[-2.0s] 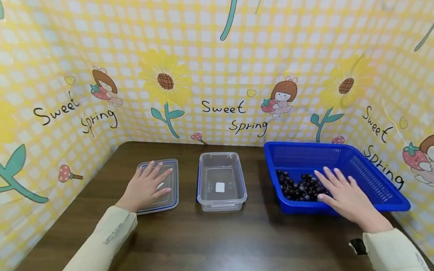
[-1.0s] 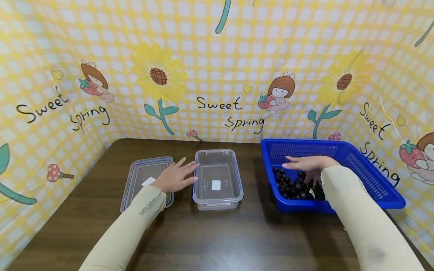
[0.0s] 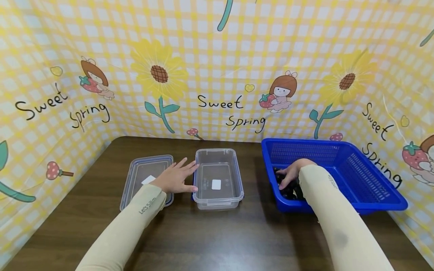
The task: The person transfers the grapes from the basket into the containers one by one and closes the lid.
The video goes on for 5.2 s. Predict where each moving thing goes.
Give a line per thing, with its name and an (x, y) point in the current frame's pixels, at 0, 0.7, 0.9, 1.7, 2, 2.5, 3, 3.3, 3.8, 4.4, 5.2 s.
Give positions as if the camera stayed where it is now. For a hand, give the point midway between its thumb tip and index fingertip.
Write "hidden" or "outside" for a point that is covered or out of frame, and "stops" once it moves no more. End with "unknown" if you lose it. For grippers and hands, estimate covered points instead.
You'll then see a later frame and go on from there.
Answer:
bunch of dark grapes: (288, 186) (287, 186) (287, 185) (287, 171) (288, 167) (288, 159) (282, 153) (273, 150) (246, 154) (215, 160) (212, 180)
right hand: (270, 179) (269, 182) (271, 182) (274, 166) (276, 161) (277, 148) (271, 143) (262, 140) (235, 144) (206, 150) (202, 168)

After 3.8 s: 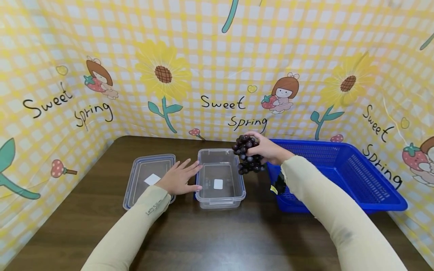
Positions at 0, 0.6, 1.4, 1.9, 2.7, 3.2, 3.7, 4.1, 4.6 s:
bunch of dark grapes: (249, 154) (218, 160) (215, 179) stops
right hand: (237, 144) (209, 150) (205, 168) (203, 170) (203, 173) (206, 164) (220, 163) (244, 158) (278, 154)

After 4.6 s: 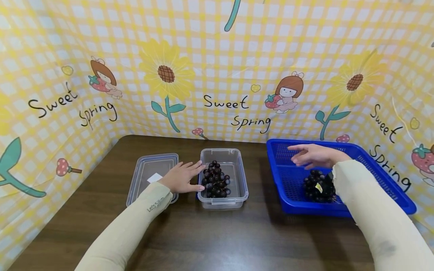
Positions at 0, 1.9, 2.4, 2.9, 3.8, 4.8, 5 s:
bunch of dark grapes: (318, 187) hidden (312, 186) (309, 186) (311, 174) (276, 160) (264, 157)

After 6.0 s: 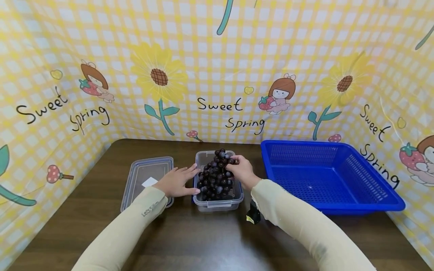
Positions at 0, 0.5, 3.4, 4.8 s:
bunch of dark grapes: (220, 172) (220, 177) (226, 184) (226, 184)
clear plastic lid with blue seal: (149, 183) (149, 183) (150, 176) (202, 142)
left hand: (193, 178) (192, 179) (127, 193) (173, 136)
right hand: (220, 161) (220, 164) (162, 196) (221, 138)

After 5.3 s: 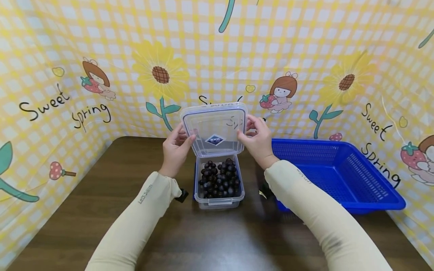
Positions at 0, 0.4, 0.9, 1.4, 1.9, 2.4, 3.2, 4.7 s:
clear plastic lid with blue seal: (215, 132) (218, 131) (218, 137) (218, 149) (218, 156) (217, 163) (219, 168) (218, 172)
left hand: (185, 127) (186, 123) (189, 121) (193, 134) (194, 145) (192, 153) (194, 159) (193, 164)
right hand: (233, 124) (236, 117) (232, 119) (231, 136) (230, 144) (228, 152) (229, 157) (227, 164)

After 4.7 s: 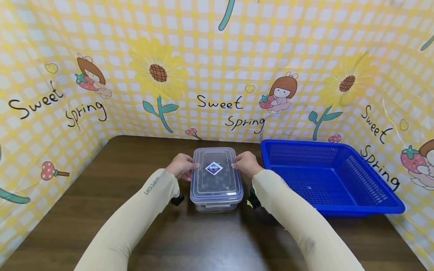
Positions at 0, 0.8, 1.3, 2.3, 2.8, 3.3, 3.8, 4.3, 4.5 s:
right hand: (226, 165) (226, 168) (226, 170) (229, 165) (221, 173) (223, 170) stops

